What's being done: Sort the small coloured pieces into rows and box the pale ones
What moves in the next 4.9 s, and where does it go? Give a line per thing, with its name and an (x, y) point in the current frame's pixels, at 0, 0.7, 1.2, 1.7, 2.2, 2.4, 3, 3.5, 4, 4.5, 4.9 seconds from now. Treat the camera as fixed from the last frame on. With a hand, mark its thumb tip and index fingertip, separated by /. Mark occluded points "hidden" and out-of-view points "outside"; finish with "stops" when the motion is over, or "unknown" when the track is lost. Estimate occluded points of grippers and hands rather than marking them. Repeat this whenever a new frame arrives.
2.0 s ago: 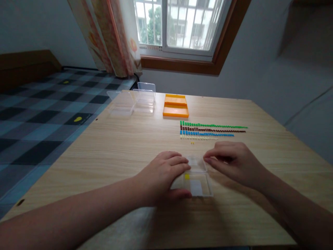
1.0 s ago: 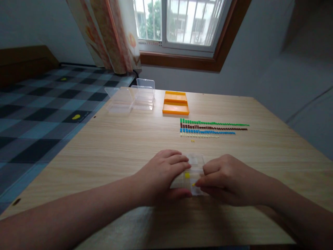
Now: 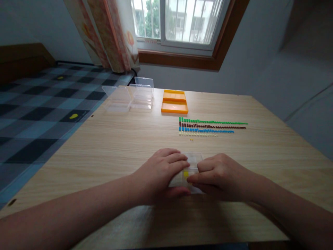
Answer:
tiny yellow piece: (193, 140) (193, 140) (193, 140) (193, 140) (193, 140) (193, 140) (193, 140) (193, 140) (193, 140) (193, 140) (199, 147)
right hand: (198, 183)/(195, 186) (196, 183)/(195, 186) (201, 186)/(198, 190) (199, 183)/(194, 186) (198, 183)/(196, 186) (199, 182)/(196, 186) (198, 180)/(196, 184) (197, 178)/(195, 182) (204, 154)/(199, 155) (196, 141)/(193, 141) (202, 147)/(201, 150)

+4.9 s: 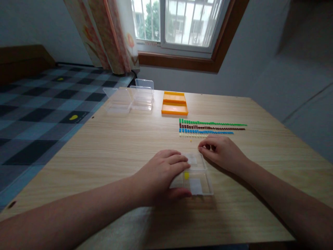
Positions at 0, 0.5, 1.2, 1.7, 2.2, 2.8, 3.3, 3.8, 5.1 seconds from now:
tiny yellow piece: (199, 148) (198, 161) (196, 184) (191, 182) hidden hidden hidden hidden hidden
tiny yellow piece: (191, 142) (191, 142) (191, 142) (191, 142) (191, 142) (191, 142) (191, 142) (192, 141) (195, 183)
right hand: (202, 148)/(201, 151) (198, 182)/(200, 187) (209, 189)/(202, 193) (203, 184)/(195, 187) (201, 183)/(195, 186) (201, 185)/(200, 189) (204, 176)/(198, 180) (197, 145)/(191, 140) (205, 183)/(197, 189)

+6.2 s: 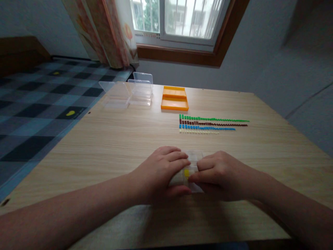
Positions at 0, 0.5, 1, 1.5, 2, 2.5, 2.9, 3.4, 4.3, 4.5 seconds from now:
left hand: (190, 194)/(191, 167) (190, 194)/(192, 167) (190, 193)/(191, 167) (189, 194)/(192, 167) (190, 194)/(191, 167) (190, 193)/(191, 167) (191, 194)/(192, 167) (187, 190)/(190, 166) (184, 182)/(189, 155) (183, 185)/(185, 164)
right hand: (201, 183)/(201, 187) (201, 185)/(194, 189) (198, 185)/(200, 189) (197, 185)/(200, 188) (203, 182)/(198, 187) (200, 182)/(204, 186) (201, 181)/(203, 186) (202, 149)/(195, 144) (201, 169)/(201, 168) (198, 177)/(194, 171)

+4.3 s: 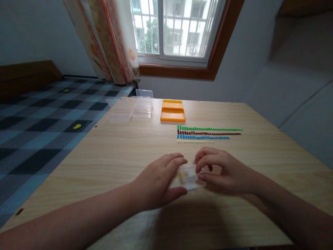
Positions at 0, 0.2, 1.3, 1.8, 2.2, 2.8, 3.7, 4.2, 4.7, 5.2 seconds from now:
small clear hinged box: (189, 177) (187, 177) (186, 175) (186, 174) (186, 174) (188, 174) (154, 149) (145, 138) stops
large flat clear hinged box: (121, 110) (121, 110) (121, 110) (121, 110) (121, 110) (121, 110) (121, 110) (121, 110) (121, 110) (113, 108)
left hand: (184, 191)/(188, 164) (182, 194)/(184, 172) (179, 185)/(183, 173) (180, 190)/(182, 166) (181, 189)/(183, 162) (184, 189)/(191, 160) (149, 154)/(156, 136) (142, 145)/(148, 128) (121, 107)/(119, 99) unknown
right hand: (198, 176)/(198, 176) (196, 185)/(192, 179) (191, 190)/(188, 179) (192, 189)/(191, 177) (191, 192)/(190, 177) (219, 137)/(218, 151) (210, 138)/(214, 152) (208, 139)/(212, 152) (209, 139)/(213, 152) (218, 131)/(220, 145)

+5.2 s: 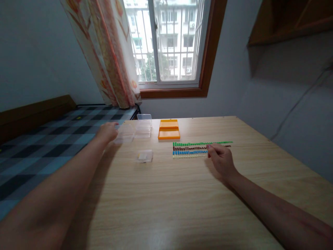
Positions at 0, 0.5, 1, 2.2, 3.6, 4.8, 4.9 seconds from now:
large flat clear hinged box: (119, 133) (114, 131) (170, 179) (182, 186) (186, 191) (186, 195) (186, 195)
small cream piece: (173, 156) (173, 156) (173, 156) (173, 156) (173, 156) (182, 194) (180, 197)
right hand: (208, 146)/(212, 159) (210, 146)/(213, 160) (189, 201)/(204, 205) (190, 203)/(184, 187) (187, 174)/(184, 173) (187, 194)/(185, 196) (187, 200)/(188, 205)

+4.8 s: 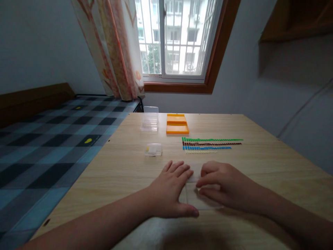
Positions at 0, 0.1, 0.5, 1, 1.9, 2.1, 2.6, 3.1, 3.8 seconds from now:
small cream piece: (197, 188) (194, 191) (193, 191) (188, 185) stops
right hand: (201, 189)/(198, 191) (199, 195)/(201, 200) (198, 193)/(202, 198) (194, 188)/(195, 194) (195, 188)/(199, 195) (195, 188)/(199, 195) (195, 188)/(198, 195) (195, 187)/(198, 194) (195, 156)/(187, 153)

